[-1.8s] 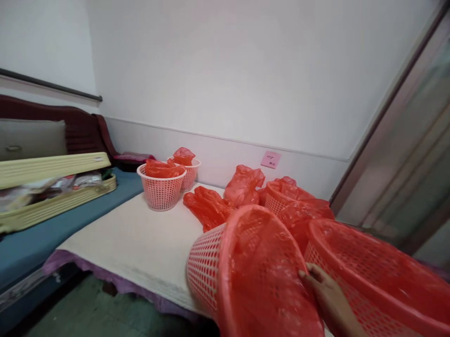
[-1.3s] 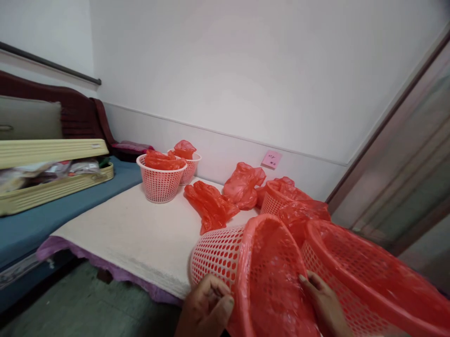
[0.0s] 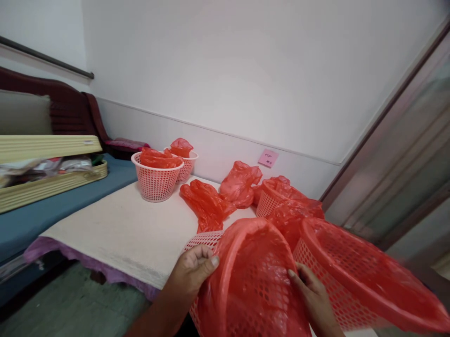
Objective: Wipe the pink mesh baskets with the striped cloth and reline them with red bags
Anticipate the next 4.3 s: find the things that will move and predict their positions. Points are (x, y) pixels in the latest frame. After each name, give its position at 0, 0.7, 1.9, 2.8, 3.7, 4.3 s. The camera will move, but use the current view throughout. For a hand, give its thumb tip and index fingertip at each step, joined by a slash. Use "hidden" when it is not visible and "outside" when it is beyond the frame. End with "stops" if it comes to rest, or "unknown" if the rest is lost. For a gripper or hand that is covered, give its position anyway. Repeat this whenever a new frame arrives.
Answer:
pink mesh basket lined with a red bag: (246, 279) (244, 277) (227, 249) (221, 242) (219, 238) (225, 243)
left hand: (222, 255)/(212, 265) (208, 243)/(203, 243) (195, 233)/(193, 236) (187, 252)/(181, 255) (211, 265)/(208, 277) (240, 282)/(240, 274)
right hand: (287, 269)/(284, 269) (284, 266)/(281, 267) (268, 244)/(275, 251) (259, 236)/(266, 243) (260, 234)/(265, 243) (266, 242)/(265, 246)

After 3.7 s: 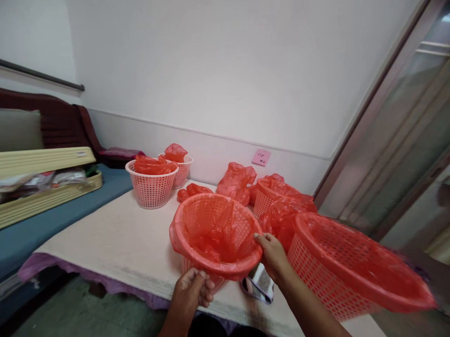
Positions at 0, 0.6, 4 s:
left hand: (207, 265)/(205, 278) (233, 278)/(233, 271) unknown
right hand: (253, 232)/(259, 240) (259, 240)/(259, 243) unknown

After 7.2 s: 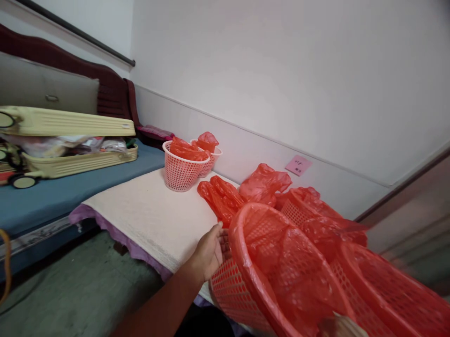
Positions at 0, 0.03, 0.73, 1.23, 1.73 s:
left hand: (223, 224)/(230, 234) (222, 222)/(231, 233) (231, 230)/(232, 236) (229, 241)/(226, 241) (235, 275)/(232, 269)

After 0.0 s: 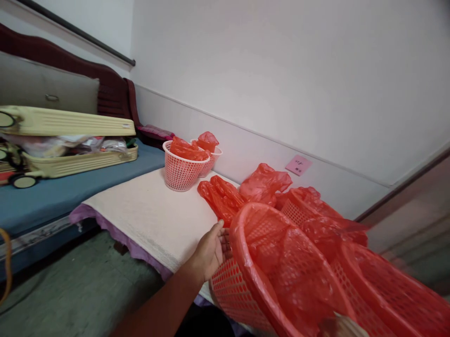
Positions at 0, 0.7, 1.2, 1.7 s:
left hand: (222, 222)/(231, 233) (231, 230)/(232, 235) (229, 241)/(226, 241) (236, 275)/(232, 269)

